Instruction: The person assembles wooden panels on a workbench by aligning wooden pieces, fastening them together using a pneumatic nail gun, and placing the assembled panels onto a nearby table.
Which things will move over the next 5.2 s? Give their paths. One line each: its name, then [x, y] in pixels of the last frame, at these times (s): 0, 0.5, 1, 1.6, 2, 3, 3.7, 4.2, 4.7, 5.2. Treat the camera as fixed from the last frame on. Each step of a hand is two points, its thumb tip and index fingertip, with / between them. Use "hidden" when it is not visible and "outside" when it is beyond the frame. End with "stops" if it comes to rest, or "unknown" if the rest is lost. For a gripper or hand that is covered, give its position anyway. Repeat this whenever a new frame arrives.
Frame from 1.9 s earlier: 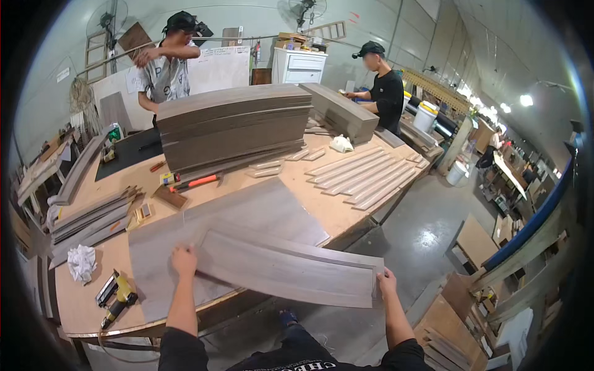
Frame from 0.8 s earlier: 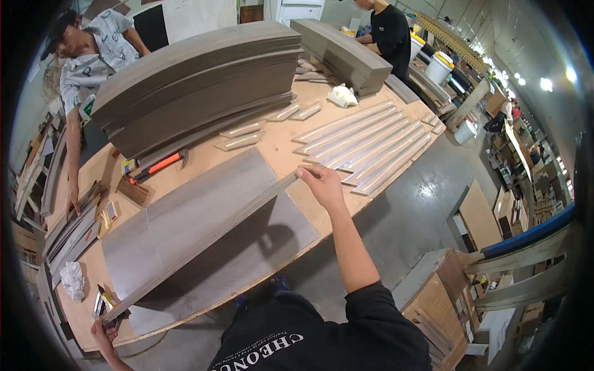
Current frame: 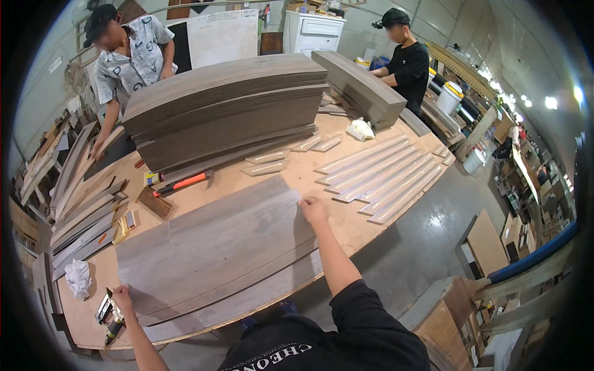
grey wooden panel with trim frame: [215, 250] [224, 261] [234, 262] [228, 265] [214, 267] [228, 258] [223, 263] [215, 265] [218, 266] [214, 264]
left hand: [123, 286]/[125, 290] [128, 291]/[129, 294] [130, 296]/[130, 302] [145, 329]/[139, 325] [146, 327]/[142, 326] [136, 313]/[134, 316] [128, 295]/[128, 301] [248, 288]/[239, 269] [280, 277]/[273, 261] [260, 286]/[247, 267]
right hand: [298, 202]/[303, 200] [307, 215]/[310, 214] [321, 229]/[324, 228] [329, 245]/[330, 240] [334, 241]/[335, 237] [327, 231]/[327, 232] [311, 212]/[313, 211] [258, 218]/[260, 211] stops

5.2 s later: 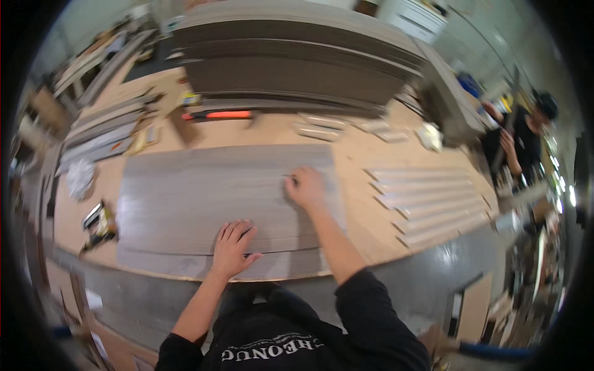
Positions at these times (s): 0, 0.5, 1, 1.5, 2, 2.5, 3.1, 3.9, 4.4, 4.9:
grey wooden panel with trim frame: [221, 213] [209, 216] [204, 214] [206, 214] [195, 215] [197, 218] [199, 219] [206, 216] stops
yellow pneumatic nail gun: [100, 225] [100, 225] [100, 225] [100, 225] [102, 224] [104, 255] [106, 255] [105, 223] [105, 197] [106, 192]
left hand: [259, 256]/[255, 231] [173, 254]/[161, 232] [175, 255]/[163, 234] [174, 254]/[160, 235] [109, 242]/[103, 219] [109, 268]/[109, 262] [113, 269]/[111, 261] [109, 235]/[108, 230] [110, 209]/[107, 209] [109, 201]/[109, 194]
right hand: [288, 181]/[292, 177] [196, 184]/[202, 180] [197, 182]/[202, 181] [194, 182]/[198, 181] [174, 206]/[172, 188] [154, 217]/[152, 198] [155, 216]/[154, 197] [184, 198]/[183, 178] unknown

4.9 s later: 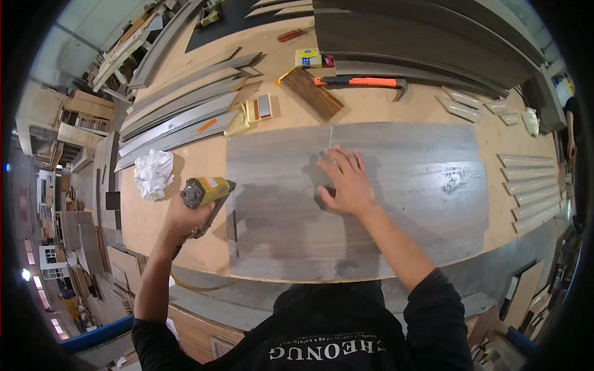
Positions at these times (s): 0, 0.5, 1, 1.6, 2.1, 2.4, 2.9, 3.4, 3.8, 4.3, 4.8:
grey wooden panel with trim frame: [360, 208] [366, 213] [369, 210] [368, 206] [379, 207] [392, 207] [416, 207] [444, 202] [455, 202] [444, 201] [464, 196]
yellow pneumatic nail gun: [206, 194] [208, 236] [268, 290] [278, 283] [349, 283] [364, 284] [419, 269] [484, 247] [462, 246] [430, 254] [500, 238]
left hand: [210, 203]/[207, 193] [217, 247]/[211, 236] [265, 285]/[261, 283] [273, 284]/[264, 278] [334, 290]/[319, 278] [345, 289]/[330, 283] [391, 276]/[380, 267] [453, 263]/[448, 250] [441, 260]/[419, 245] [408, 265]/[387, 257] [472, 250]/[470, 236]
right hand: [324, 189]/[323, 162] [323, 189]/[319, 164] [456, 197]/[470, 174] [478, 217]/[479, 201] [477, 220]/[477, 204] [475, 219]/[475, 204] [475, 219]/[475, 206] [474, 228]/[473, 223] stops

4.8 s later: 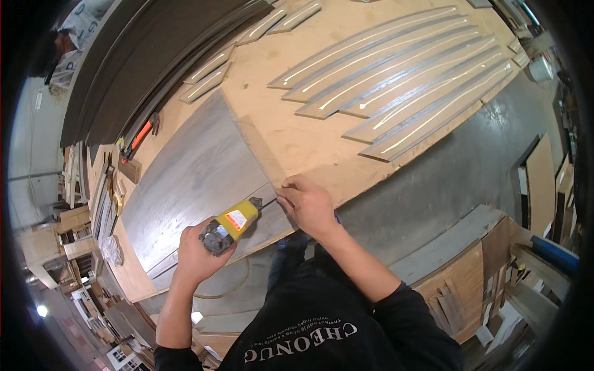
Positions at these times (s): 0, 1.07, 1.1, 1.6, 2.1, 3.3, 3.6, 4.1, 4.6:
grey wooden panel with trim frame: [195, 190] [190, 185] [189, 186] [195, 193] [194, 191] [194, 201] [187, 209] stops
yellow pneumatic nail gun: [229, 226] [211, 196] [205, 193] [211, 168] [195, 143] [176, 147] [156, 181] [160, 181] [140, 215]
left hand: [234, 240]/[222, 226] [221, 215]/[207, 206] [212, 210]/[198, 203] [219, 184]/[210, 175] [203, 157]/[194, 152] [182, 157]/[174, 157] [163, 190]/[159, 187] [161, 192]/[157, 186] [145, 224]/[144, 224]
right hand: [281, 199]/[281, 192] [271, 193]/[275, 187] [267, 189]/[272, 184] [254, 175]/[260, 167] [244, 158]/[249, 147] [247, 155]/[252, 140] [203, 156]/[201, 144] [204, 161]/[201, 151] [212, 156]/[209, 145]

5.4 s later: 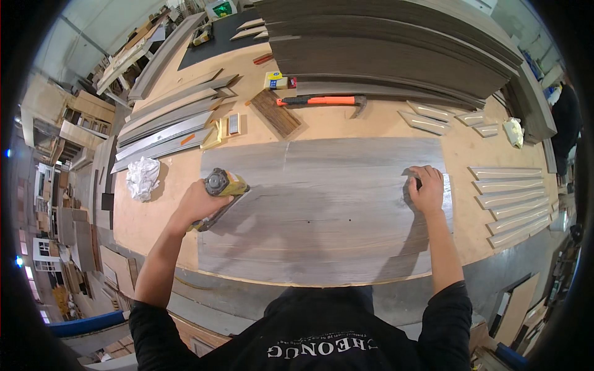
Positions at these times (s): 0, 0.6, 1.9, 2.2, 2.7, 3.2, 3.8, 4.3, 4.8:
grey wooden panel with trim frame: [327, 221] [321, 219] [328, 205] [335, 218] [328, 218] [321, 250] [315, 202] [237, 283] [238, 343]
yellow pneumatic nail gun: [225, 187] [166, 191] [165, 215] stops
left hand: [227, 200]/[222, 193] [174, 197]/[171, 192] [215, 199]/[205, 201] [160, 215]/[164, 206] [153, 241]/[157, 235] [192, 265]/[195, 247] [149, 238]/[150, 225] [156, 339]/[168, 334] [249, 362]/[249, 356]
right hand: [414, 181]/[414, 170] [416, 180]/[418, 167] [437, 175]/[450, 178] [466, 171]/[471, 168] [478, 183]/[473, 181] [474, 211]/[465, 194] [463, 172]/[449, 164] [411, 186]/[408, 187] [243, 316]/[249, 317]

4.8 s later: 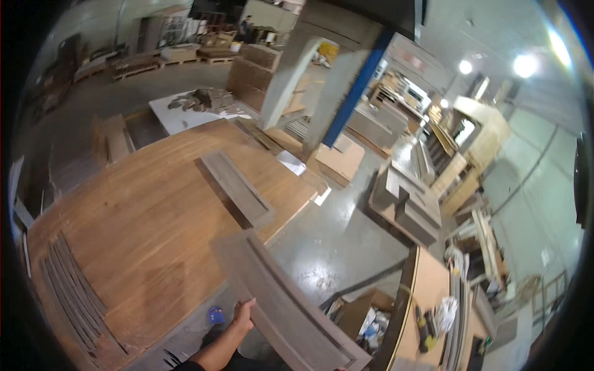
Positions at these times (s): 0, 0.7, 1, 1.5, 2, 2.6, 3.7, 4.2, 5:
grey wooden panel with trim frame: [283, 304] [241, 176] [228, 184] [242, 187] hidden hidden hidden hidden hidden
left hand: [254, 295]/[253, 291] [179, 282]/[176, 285] [185, 328]/[181, 324] [184, 283]/[184, 281] [260, 282]/[258, 279] outside [462, 342]/[463, 337] [394, 341]/[403, 328] outside/[412, 365]
right hand: [344, 364]/[340, 369] [267, 197]/[266, 198] [256, 195]/[254, 205] [310, 297]/[313, 309] outside unknown

